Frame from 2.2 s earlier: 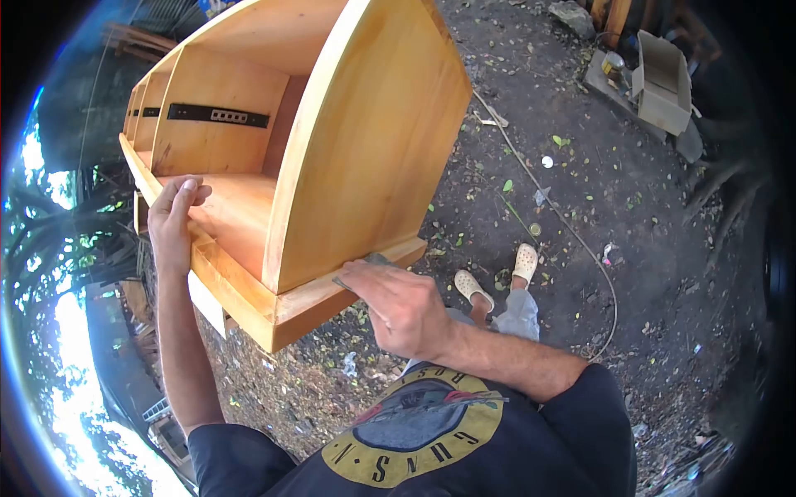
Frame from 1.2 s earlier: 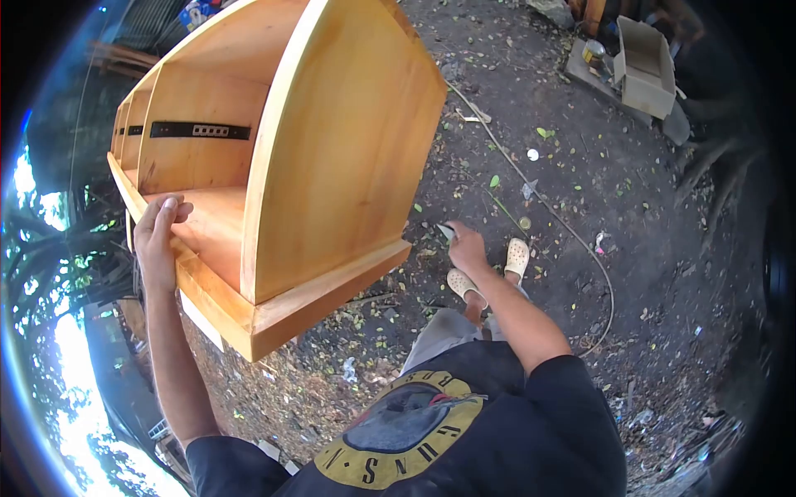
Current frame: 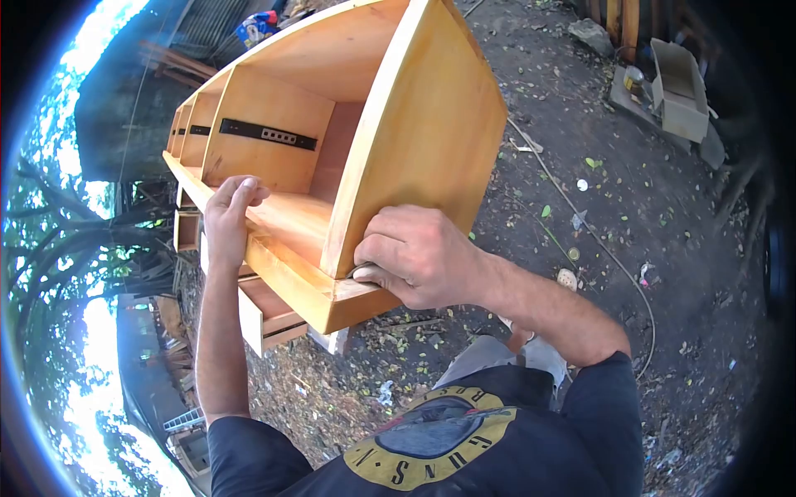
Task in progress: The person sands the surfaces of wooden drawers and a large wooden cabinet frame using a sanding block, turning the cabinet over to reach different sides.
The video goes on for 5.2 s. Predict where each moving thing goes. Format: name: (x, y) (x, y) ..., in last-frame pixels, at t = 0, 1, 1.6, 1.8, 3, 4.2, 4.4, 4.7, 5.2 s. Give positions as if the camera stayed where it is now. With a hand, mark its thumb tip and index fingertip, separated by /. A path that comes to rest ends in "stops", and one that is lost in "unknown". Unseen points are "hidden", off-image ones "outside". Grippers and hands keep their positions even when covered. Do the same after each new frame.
folded gray-green sandpaper: (363, 270) (423, 258) (431, 258) (449, 254) (481, 248) (501, 123) (490, 102) (452, 4) outside
right hand: (367, 281)/(374, 264) (421, 261)/(429, 257) (441, 260)/(438, 254) (454, 257)/(451, 252) (482, 248)/(480, 234) (502, 115)/(510, 115) (488, 96)/(500, 89) (437, 25)/outside (438, 19)/outside

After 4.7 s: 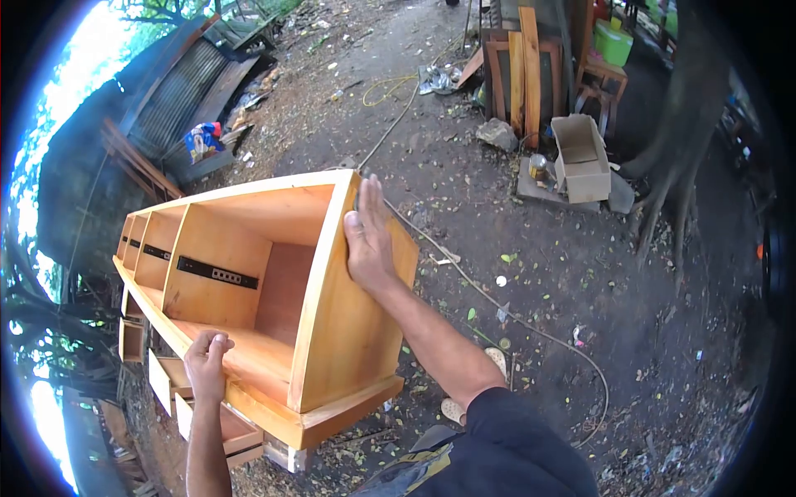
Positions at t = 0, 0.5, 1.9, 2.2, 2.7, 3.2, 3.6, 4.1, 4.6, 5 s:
folded gray-green sandpaper: (362, 193) (355, 180) (338, 259) (329, 328) (338, 332) (372, 288) (387, 282) (387, 282) (379, 268) (367, 231)
left hand: (218, 336)/(224, 339) (218, 338)/(224, 341) (217, 336)/(223, 339) (218, 336)/(224, 339) (219, 335)/(225, 340) (220, 335)/(225, 338) (321, 274)/(288, 229) (351, 242)/(318, 224) (304, 238)/(288, 228) (256, 372)/(261, 357)
right hand: (351, 217)/(369, 182) (351, 213)/(366, 175) (336, 296)/(339, 247) (332, 358)/(331, 310) (330, 359)/(335, 308) (368, 312)/(375, 274) (381, 305)/(388, 273) (381, 304)/(388, 272) (369, 299)/(377, 261) (350, 263)/(360, 222)

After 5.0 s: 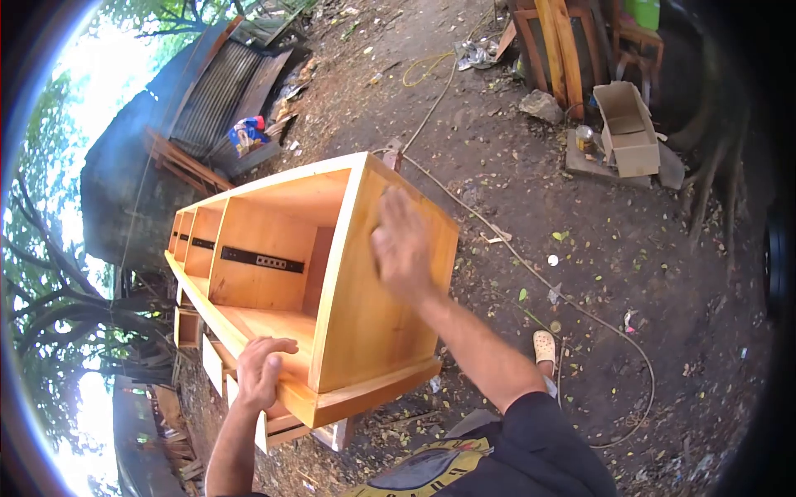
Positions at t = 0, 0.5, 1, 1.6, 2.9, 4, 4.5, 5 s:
folded gray-green sandpaper: (386, 211) (372, 252) (370, 246) (351, 243) (377, 162) (444, 226) (431, 218) (453, 236)
left hand: (276, 352)/(287, 338) (289, 356)/(295, 343) stops
right hand: (370, 245)/(377, 203) (362, 278)/(363, 237) (360, 279)/(359, 235) (352, 281)/(356, 233) (353, 212)/(370, 160) (435, 227)/(444, 211) (420, 222)/(431, 202) (447, 240)/(457, 227)

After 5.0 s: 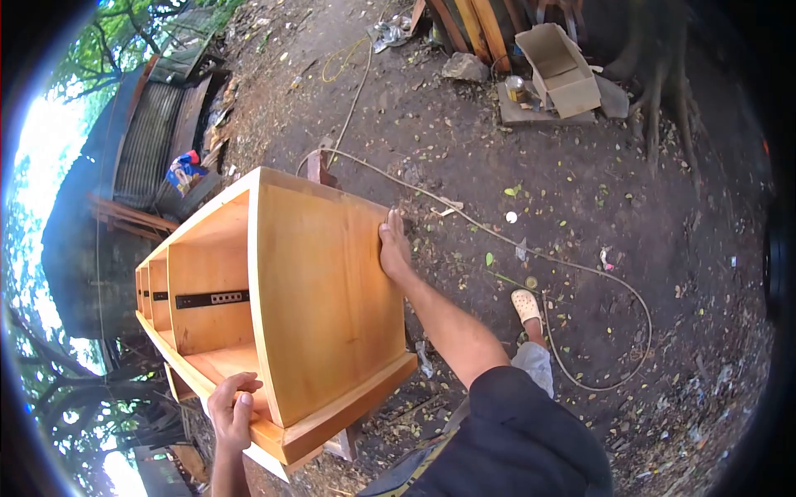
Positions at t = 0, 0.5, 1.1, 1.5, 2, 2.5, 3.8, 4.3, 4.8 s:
folded gray-green sandpaper: (389, 224) (385, 217) (386, 321) (382, 330) (376, 343) (370, 358) (385, 292) (391, 284) (416, 248)
left hand: (248, 396)/(251, 379) (248, 395)/(251, 378) (247, 395)/(247, 376) (244, 396)/(242, 377) (240, 396)/(237, 378) (229, 398)/(222, 378) (400, 314)/(407, 304) (390, 295)/(399, 289) (410, 227)/(420, 250)
right hand: (383, 230)/(392, 213) (381, 228)/(391, 215) (381, 285)/(387, 278) (365, 246)/(354, 248) (362, 230)/(347, 234) (359, 341)/(359, 343) (387, 275)/(376, 286) (406, 253)/(391, 275) (416, 211)/(420, 238)

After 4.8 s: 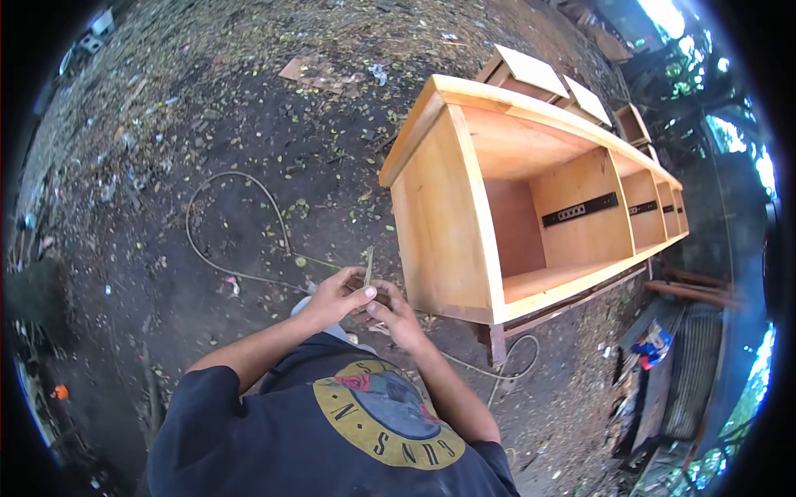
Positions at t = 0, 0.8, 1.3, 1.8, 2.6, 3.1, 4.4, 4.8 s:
folded gray-green sandpaper: (368, 273) (338, 254) (353, 265) (366, 291) (368, 325) (369, 314) (427, 289) (418, 281)
left hand: (370, 288)/(368, 273) (333, 283)/(336, 258) (346, 301)/(347, 270) (366, 332)/(363, 300) (375, 345)/(370, 327) (361, 341)/(333, 317) (436, 309)/(418, 280) (431, 299)/(412, 263)
right hand: (368, 301)/(369, 283) (346, 272)/(340, 267) (357, 284)/(354, 275) (372, 311)/(366, 298) (389, 337)/(379, 323) (401, 324)/(396, 327) (540, 259)/(532, 250) (555, 260)/(544, 258)

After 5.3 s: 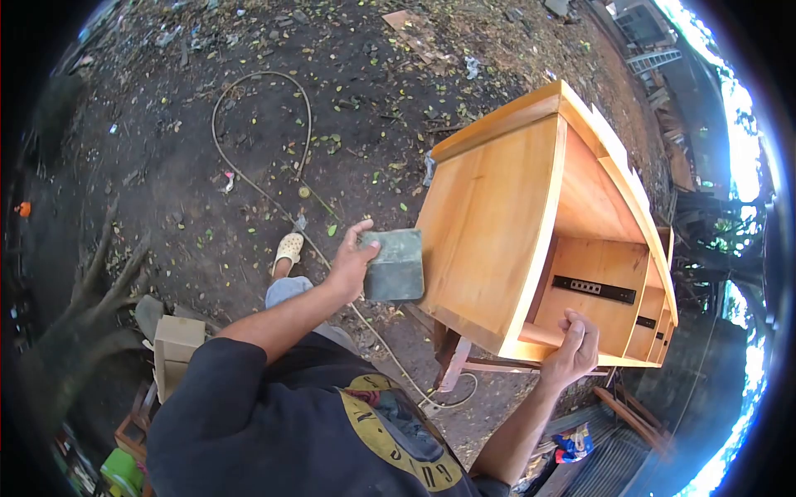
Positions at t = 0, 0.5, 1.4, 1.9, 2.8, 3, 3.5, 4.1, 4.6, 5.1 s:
folded gray-green sandpaper: (392, 265) (418, 284) (423, 270) (441, 178) (438, 177) (436, 183) (422, 229) (448, 168) (445, 173) (454, 167)
left hand: (380, 244)/(376, 225) (413, 289)/(410, 268) (427, 295)/(424, 268) (439, 190)/(438, 178) (432, 198)/(436, 169) (429, 203)/(434, 174) (422, 250)/(420, 221) (442, 185)/(444, 160) (437, 193)/(442, 165) (446, 189)/(449, 158)

